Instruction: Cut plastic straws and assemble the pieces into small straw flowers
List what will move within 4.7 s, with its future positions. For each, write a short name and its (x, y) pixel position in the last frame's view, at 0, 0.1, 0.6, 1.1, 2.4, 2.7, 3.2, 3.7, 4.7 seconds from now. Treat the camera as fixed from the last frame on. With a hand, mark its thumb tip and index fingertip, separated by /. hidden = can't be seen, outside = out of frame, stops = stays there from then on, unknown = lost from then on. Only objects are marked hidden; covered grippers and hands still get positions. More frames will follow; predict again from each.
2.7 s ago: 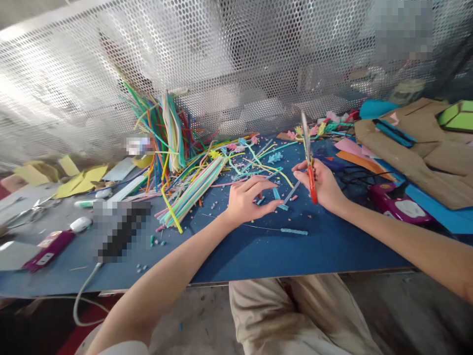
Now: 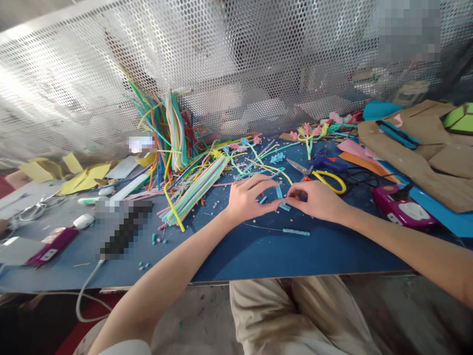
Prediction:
short blue straw piece: (279, 193) (279, 193) (280, 193) (281, 192) (285, 194) (285, 195) (284, 199) (285, 199) (290, 184)
short blue straw piece: (285, 207) (283, 206) (284, 198) (285, 187) hidden hidden hidden hidden hidden
left hand: (282, 201)/(279, 187) (282, 201)/(278, 187) (283, 202)/(278, 188) (284, 201)/(280, 186) (285, 207)/(286, 189) (286, 206)/(288, 190) (287, 207)/(289, 192) (287, 206)/(289, 190) (253, 197)/(252, 196)
right hand: (287, 200)/(290, 201) (287, 207)/(292, 207) (288, 198)/(290, 200) (287, 190)/(289, 195) (284, 200)/(295, 210) (284, 199)/(295, 209) (286, 197)/(286, 204) (285, 196)/(283, 199) (290, 187)/(289, 191)

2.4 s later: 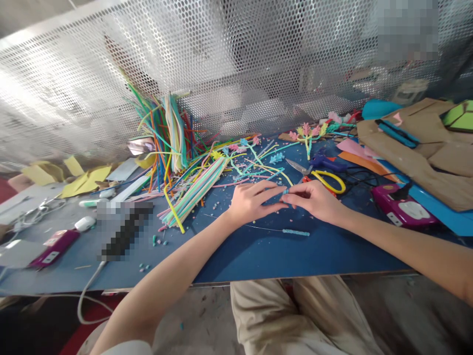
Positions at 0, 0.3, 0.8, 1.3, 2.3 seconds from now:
short blue straw piece: (285, 194) (284, 196) (284, 199) (284, 200) (289, 184)
left hand: (284, 207)/(285, 189) (286, 206)/(287, 191) (286, 208)/(288, 192) (286, 206)/(288, 190) (253, 197)/(251, 197)
right hand: (283, 200)/(294, 210) (283, 199)/(294, 210) (285, 197)/(285, 205) (284, 196)/(282, 200) (289, 188)/(289, 191)

